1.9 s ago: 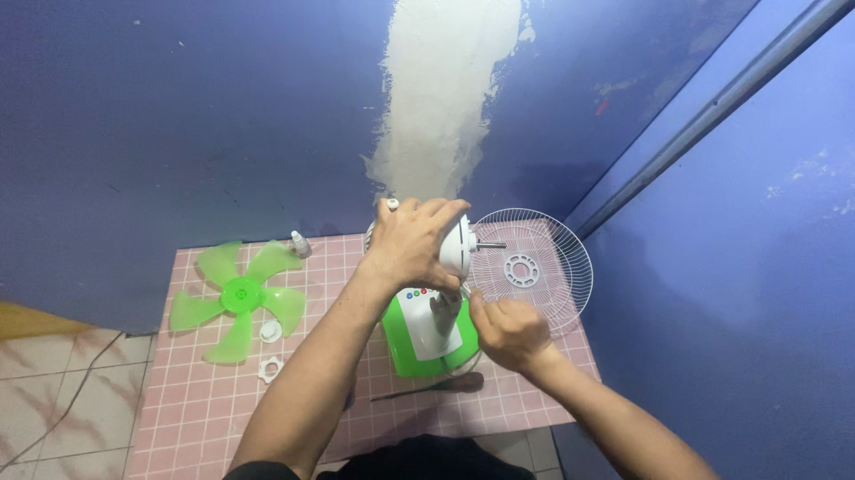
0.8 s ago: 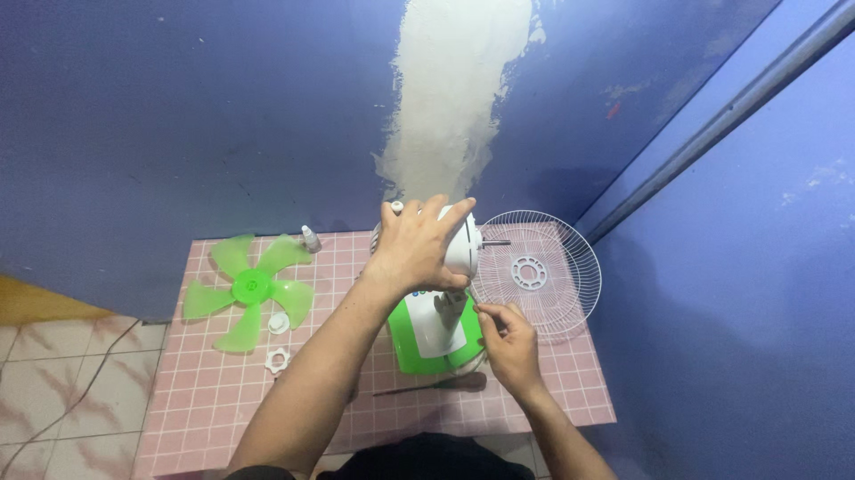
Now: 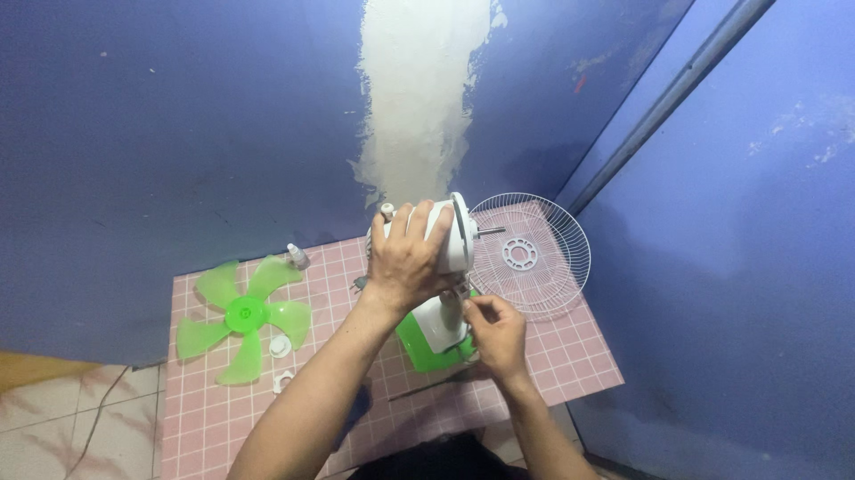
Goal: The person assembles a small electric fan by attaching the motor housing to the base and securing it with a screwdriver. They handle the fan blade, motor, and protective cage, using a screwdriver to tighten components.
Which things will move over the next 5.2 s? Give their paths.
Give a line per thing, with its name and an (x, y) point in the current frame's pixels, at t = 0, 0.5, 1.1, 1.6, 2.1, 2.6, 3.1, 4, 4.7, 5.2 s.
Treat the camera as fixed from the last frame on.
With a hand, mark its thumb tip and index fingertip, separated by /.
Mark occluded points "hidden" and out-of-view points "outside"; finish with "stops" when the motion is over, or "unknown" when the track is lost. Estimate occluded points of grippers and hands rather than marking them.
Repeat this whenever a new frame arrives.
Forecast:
thin bent metal tool with dark end: (470, 329) (493, 286) (490, 290) (481, 286) (476, 288) (481, 280) (491, 273) (488, 268) (485, 283) (482, 275)
left hand: (459, 278)/(449, 204) (461, 288)/(479, 203) (467, 288)/(479, 210) (471, 283)/(480, 205) (471, 278)/(477, 205) (470, 283)/(476, 205) (466, 282)/(480, 212) (462, 282)/(478, 212) (468, 285)/(480, 209) (466, 272)/(469, 184)
right hand: (465, 304)/(465, 304) (499, 291)/(496, 284) (497, 293)/(492, 282) (483, 298)/(488, 282) (471, 291)/(482, 297) (491, 290)/(489, 281) (507, 273)/(498, 274) (507, 272)/(492, 270) (496, 291)/(492, 275) (494, 282)/(492, 269)

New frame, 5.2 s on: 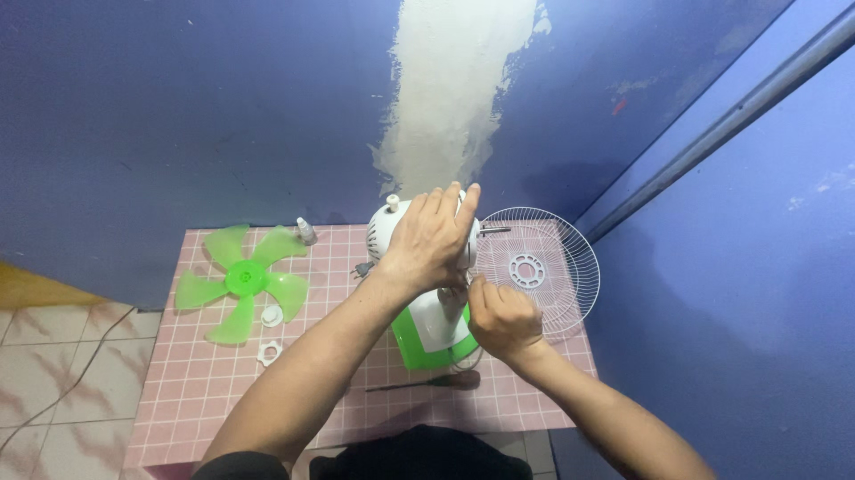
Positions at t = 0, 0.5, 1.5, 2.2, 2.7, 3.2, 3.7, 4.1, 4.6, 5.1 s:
white fan motor housing on green base: (426, 232) (425, 234) (426, 232) (426, 227) (434, 225) (444, 226) (447, 227) (442, 226) stops
thin bent metal tool with dark end: (469, 281) (473, 282) (475, 274) (474, 270) (476, 268) (476, 276) (471, 282) (472, 289) (463, 293) (468, 322)
left hand: (453, 275)/(469, 187) (454, 254)/(470, 190) (460, 253)/(475, 195) (456, 248)/(474, 198) (465, 277)/(464, 199) (452, 277)/(424, 197) (447, 281)/(426, 196) (446, 283)/(420, 196) (452, 292)/(410, 200) (450, 289)/(407, 196)
right hand: (480, 290)/(481, 277) (483, 293)/(478, 280) (486, 283)/(476, 275) (491, 279)/(479, 272) (488, 278)/(479, 271) (487, 288)/(475, 282) (488, 293)/(471, 286) (483, 308)/(475, 290) (469, 304)/(462, 290) (468, 302)/(459, 301)

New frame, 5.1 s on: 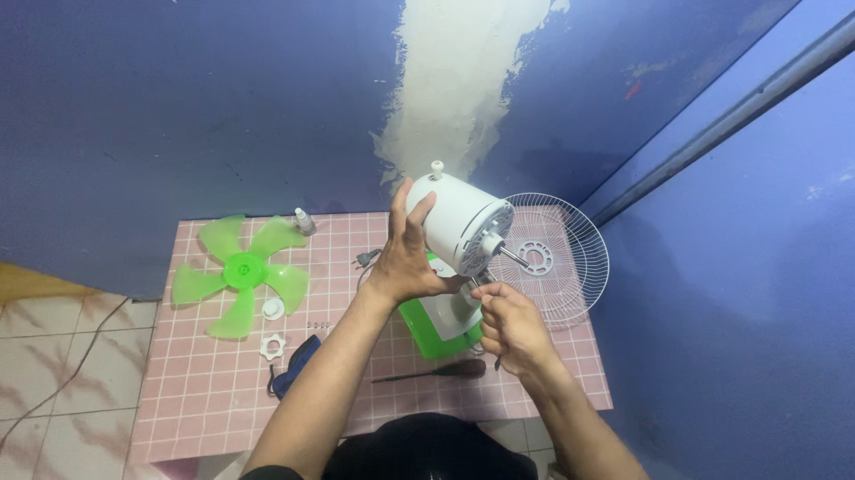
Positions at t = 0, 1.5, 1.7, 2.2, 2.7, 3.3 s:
thin bent metal tool with dark end: (486, 317) (466, 287) (471, 313) (481, 314) (457, 323) (439, 309)
left hand: (471, 286)/(429, 193) (474, 278)/(425, 198) (471, 276)/(425, 196) (470, 278)/(436, 198) (457, 274)/(432, 198) (466, 274)/(431, 199)
right hand: (486, 298)/(476, 296) (465, 287)/(464, 286) (471, 284)/(465, 284) (476, 281)/(465, 279) (460, 295)/(455, 299) (448, 289)/(444, 296)

